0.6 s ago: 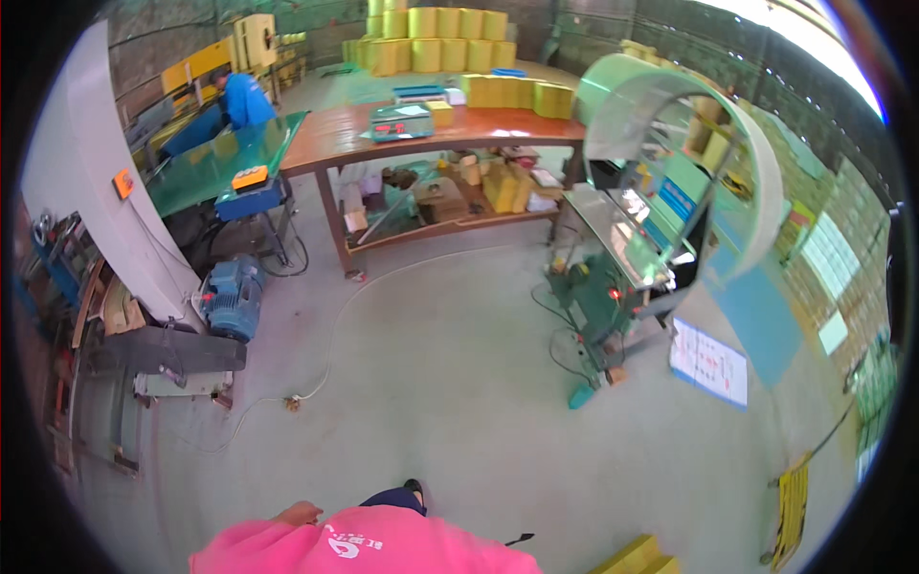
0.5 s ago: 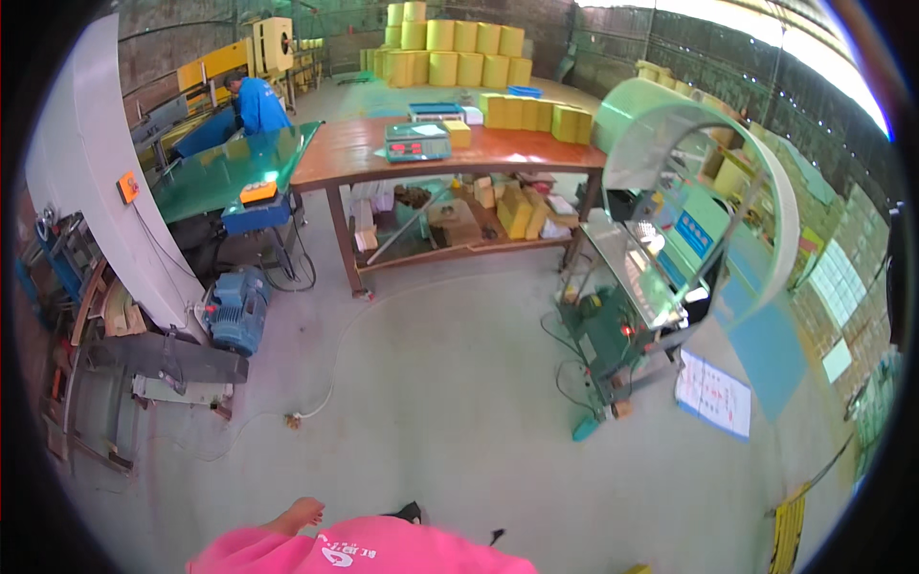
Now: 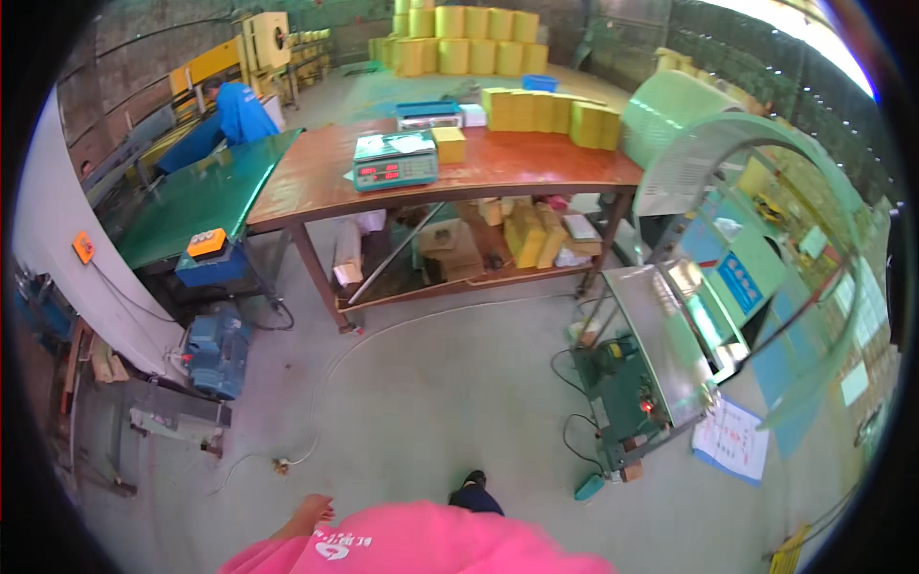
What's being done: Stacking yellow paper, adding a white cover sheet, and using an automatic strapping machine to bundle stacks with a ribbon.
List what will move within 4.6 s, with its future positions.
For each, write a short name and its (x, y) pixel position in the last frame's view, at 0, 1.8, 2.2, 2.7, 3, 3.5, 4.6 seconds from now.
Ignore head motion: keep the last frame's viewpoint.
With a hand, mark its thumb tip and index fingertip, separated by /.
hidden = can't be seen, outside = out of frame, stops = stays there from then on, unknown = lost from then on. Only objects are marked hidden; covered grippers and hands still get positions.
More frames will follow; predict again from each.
white paper sheet: (411, 142) (411, 142) (395, 149) (391, 150) (391, 147) stops
left hand: (333, 498)/(334, 502) (394, 163)/(391, 162) (396, 145)/(391, 142) (414, 163)/(404, 160) (408, 164)/(402, 160) stops
right hand: (502, 536)/(503, 535) (442, 166)/(434, 170) (408, 145)/(403, 145) (425, 149)/(419, 147) stops

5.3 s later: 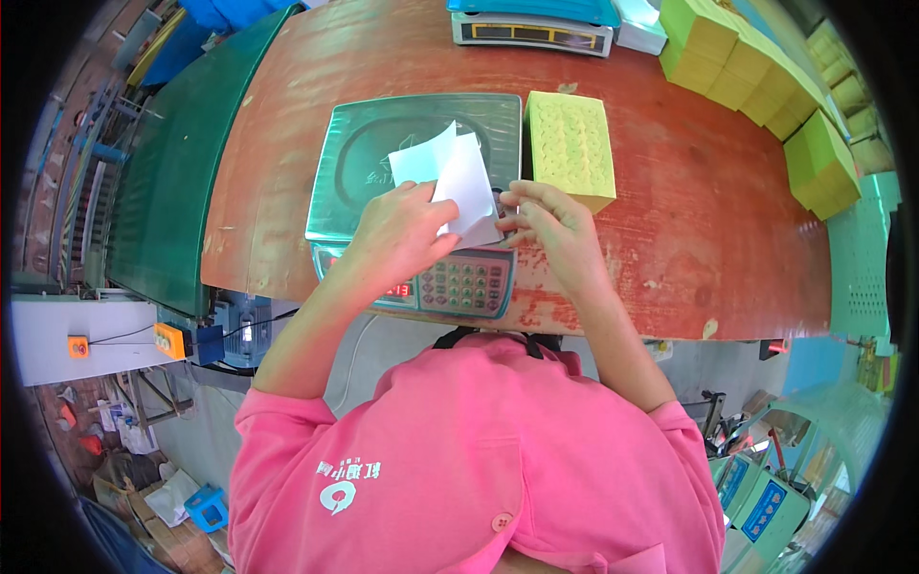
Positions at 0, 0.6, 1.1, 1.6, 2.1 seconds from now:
white paper sheet: (424, 166) (429, 193) (423, 193) (424, 201) (426, 192)
white paper sheet: (465, 187) (444, 192) (443, 194) (455, 197) (570, 178)
left hand: (448, 240)/(446, 221) (436, 178)/(437, 192) (434, 169)/(438, 182) (432, 178)/(437, 173) (378, 176)/(386, 139)
right hand: (528, 205)/(514, 188) (481, 180)/(467, 159) (472, 187)/(459, 164) (459, 179)/(471, 177) (617, 172)/(624, 185)

